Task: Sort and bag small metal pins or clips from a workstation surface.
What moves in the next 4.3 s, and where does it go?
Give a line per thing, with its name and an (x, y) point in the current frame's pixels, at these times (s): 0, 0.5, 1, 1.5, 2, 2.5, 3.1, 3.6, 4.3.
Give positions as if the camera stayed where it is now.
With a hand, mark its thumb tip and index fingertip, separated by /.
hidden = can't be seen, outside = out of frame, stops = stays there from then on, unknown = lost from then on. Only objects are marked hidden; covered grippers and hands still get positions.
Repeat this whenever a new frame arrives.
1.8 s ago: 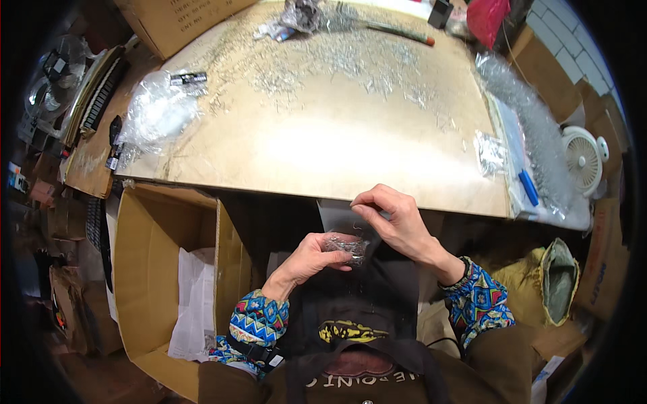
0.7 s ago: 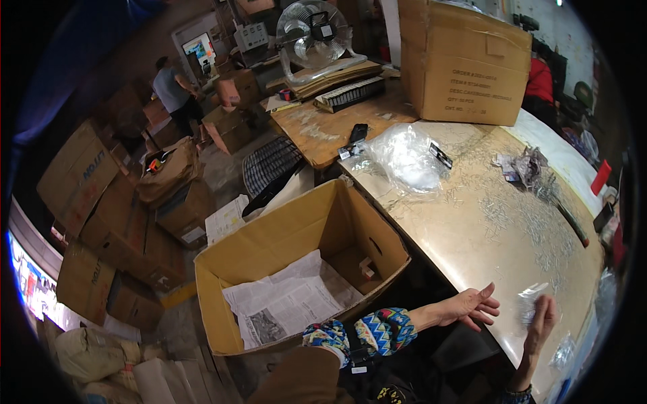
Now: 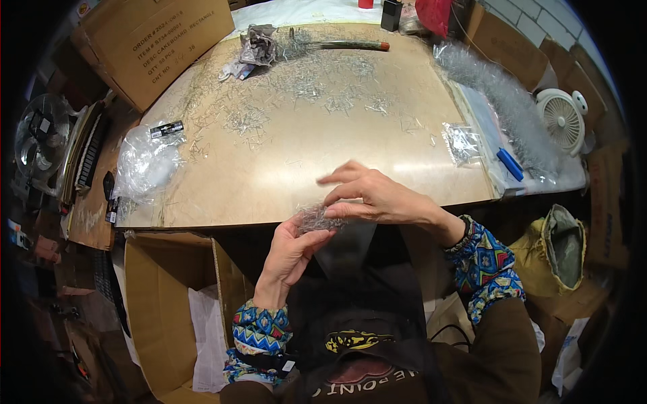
small clear plastic bag of pins: (319, 219) (331, 225) (322, 210) (325, 175) (323, 170) (328, 178) (318, 181) stops
left hand: (325, 229)/(326, 207) (302, 210)/(326, 205) (289, 202)/(310, 186) (313, 174)/(317, 154) (319, 176)/(325, 164) (329, 187)/(334, 176) (320, 187)/(327, 177) (324, 192)/(323, 165) (328, 189)/(332, 176)
right hand: (333, 202)/(326, 187) (333, 190)/(335, 188) (326, 190)/(326, 188) (321, 155)/(319, 157) (329, 146)/(329, 148) (325, 129)/(323, 130) (324, 161)/(327, 158) (314, 151)/(311, 155) (331, 121)/(327, 120)

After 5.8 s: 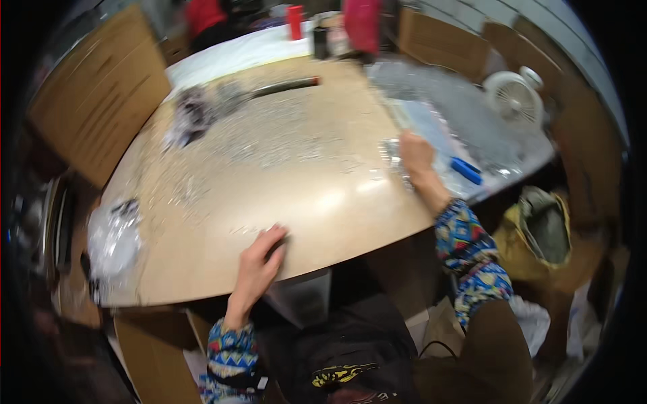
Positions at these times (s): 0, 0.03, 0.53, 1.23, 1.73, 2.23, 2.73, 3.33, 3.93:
small clear plastic bag of pins: (397, 157) (397, 157) (418, 163) stops
small clear plastic bag: hidden hidden hidden (208, 282) (256, 318) (308, 342) (317, 331) (307, 322) (319, 332)
bunch of small metal pins: hidden hidden hidden hidden hidden hidden hidden (291, 189) (281, 208)
left hand: (281, 249)/(284, 233) (279, 247)/(281, 231) (155, 247)/(143, 246) (243, 289)/(244, 283) (269, 307)/(274, 306) (298, 333)/(294, 341) (305, 328)/(302, 322) (296, 317)/(290, 311) (295, 319)/(310, 308)
right hand: (400, 138)/(404, 144) (402, 141)/(406, 146) (363, 151)/(359, 143) (256, 284)/(246, 270) (287, 312)/(273, 286) (317, 320)/(317, 324) (345, 321)/(340, 317) (298, 189)/(290, 175) (261, 214)/(253, 187)

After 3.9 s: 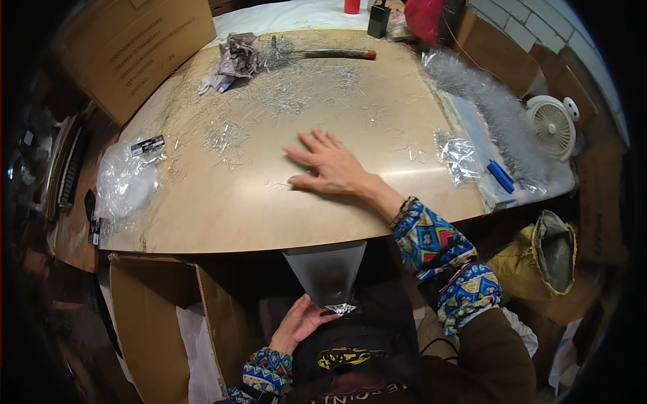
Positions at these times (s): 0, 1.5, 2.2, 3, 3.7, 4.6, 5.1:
small clear plastic bag: (337, 311) (328, 305) (316, 293) (450, 155) stops
small clear plastic bag: hidden hidden hidden hidden (264, 248) (273, 261) (332, 321)
bunch of small metal pins: (315, 176) hidden (313, 293) (450, 155) hidden hidden hidden
left hand: (307, 295)/(322, 286) (333, 309)/(337, 302) (330, 298)/(335, 283) (264, 244)/(267, 228) (260, 258)/(267, 246) (268, 269)/(267, 261) (312, 319)/(308, 317)
right hand: (294, 179)/(289, 150) (328, 288)/(316, 275) (324, 294)/(321, 261) (458, 149)/(460, 136) (288, 268)/(266, 245) (287, 273)/(282, 263) (350, 315)/(352, 310)

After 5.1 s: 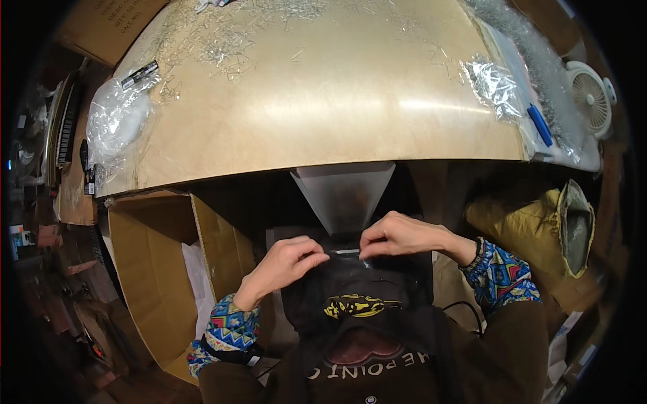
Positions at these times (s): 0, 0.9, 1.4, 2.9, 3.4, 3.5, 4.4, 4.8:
small clear plastic bag: (346, 261) (347, 241) (338, 245) (349, 249) (341, 240) (342, 241) (336, 243) (348, 253)
bunch of small metal pins: hidden hidden (337, 82) (355, 99) (317, 130) (320, 141) (345, 224) (353, 251)
left hand: (323, 257)/(318, 254) (324, 239)/(322, 234) (315, 227)/(315, 216) (317, 222)/(338, 215) (341, 241)/(349, 223) (343, 240)/(350, 231) (349, 252)/(354, 238) (353, 266)/(364, 248)
right hand: (366, 255)/(368, 249) (373, 235)/(372, 229) (326, 73)/(323, 63) (368, 59)/(367, 41) (300, 110)/(295, 80) (287, 140)/(278, 113) (351, 247)/(344, 237) (357, 240)/(349, 226)

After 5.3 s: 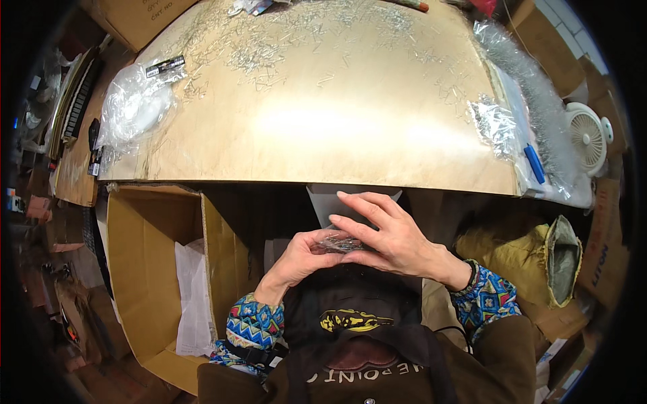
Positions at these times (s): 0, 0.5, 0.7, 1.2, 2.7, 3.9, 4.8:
small clear plastic bag: (337, 242) (421, 154) (513, 119) (466, 109) (488, 119) stops
small clear plastic bag: hidden hidden hidden hidden (288, 210) (342, 262) (341, 256)
bunch of small metal pins: (337, 242) (415, 154) hidden hidden hidden hidden hidden
left hand: (344, 255)/(352, 234) (328, 226)/(334, 205) (329, 179)/(338, 163) (354, 148)/(353, 127) (280, 213)/(280, 208) (324, 249)/(321, 241) (323, 238)/(318, 231)
right hand: (350, 255)/(338, 217) (432, 135)/(433, 132) (526, 97)/(522, 99) (481, 93)/(482, 100) (297, 227)/(269, 182) (372, 235)/(371, 236) (367, 122)/(358, 104)

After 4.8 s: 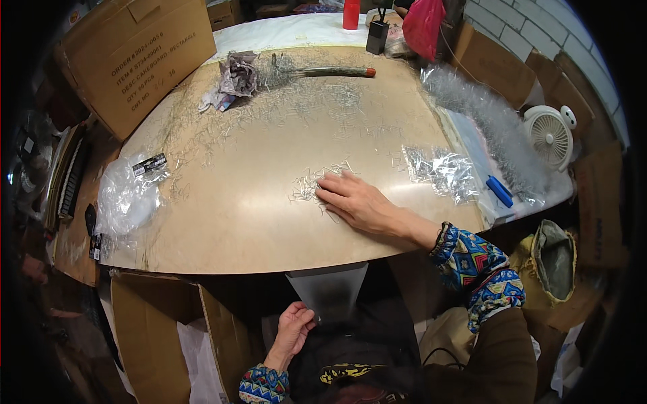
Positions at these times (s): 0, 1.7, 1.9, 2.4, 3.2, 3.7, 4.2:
small clear plastic bag: (330, 323) (334, 333) (326, 323) (336, 328) (315, 313) (399, 208) (432, 176)
bunch of small metal pins: (319, 186) (326, 309) (324, 319) (338, 328) (318, 311) (394, 207) hidden
left hand: (310, 311)/(305, 305) (332, 331)/(336, 324) (337, 329)/(339, 316) (344, 334)/(351, 324) (325, 320)/(327, 296) (314, 309)/(316, 291) (194, 223)/(193, 217)
right hand: (328, 209)/(318, 194) (330, 291)/(319, 278) (338, 321)/(331, 311) (341, 315)/(333, 305) (319, 318)/(306, 286) (400, 187)/(398, 187) (426, 161)/(425, 146)

